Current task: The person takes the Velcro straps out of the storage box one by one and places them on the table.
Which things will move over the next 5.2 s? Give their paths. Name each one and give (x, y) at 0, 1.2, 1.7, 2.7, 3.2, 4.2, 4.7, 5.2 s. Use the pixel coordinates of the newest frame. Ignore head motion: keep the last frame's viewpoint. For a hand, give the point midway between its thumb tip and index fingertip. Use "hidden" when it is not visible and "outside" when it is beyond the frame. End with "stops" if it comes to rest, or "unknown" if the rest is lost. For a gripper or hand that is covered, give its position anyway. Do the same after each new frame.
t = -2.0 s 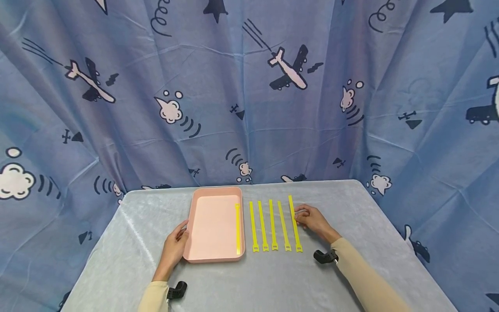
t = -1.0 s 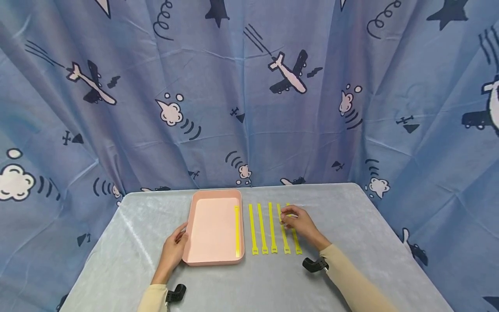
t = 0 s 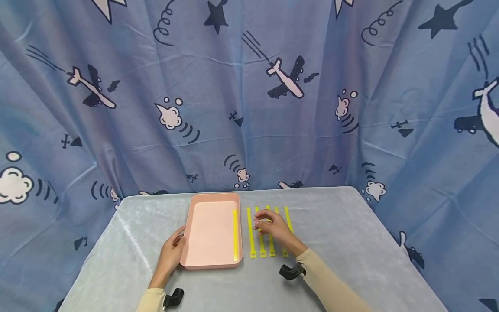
yellow Velcro strap: (235, 235) (235, 235) (235, 235) (235, 235) (234, 236) (228, 237) (223, 238) (220, 234)
right hand: (263, 218) (237, 222) (232, 228) (236, 235) (237, 236) (233, 238) (231, 235) (228, 232)

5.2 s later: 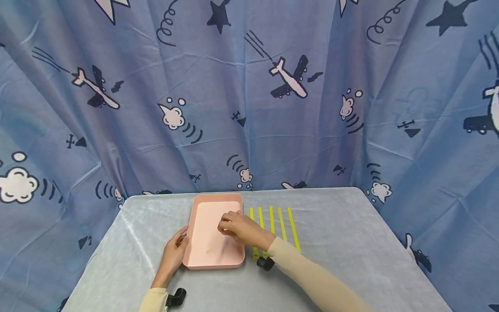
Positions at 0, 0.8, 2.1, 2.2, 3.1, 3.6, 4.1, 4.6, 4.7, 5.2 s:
yellow Velcro strap: (222, 235) (227, 223) (251, 221) (254, 219) (281, 220) (292, 222) (301, 225) (305, 226) stops
right hand: (231, 233) (235, 219) (260, 212) (263, 212) (290, 211) (301, 212) (309, 213) (313, 214) (313, 215) (313, 219)

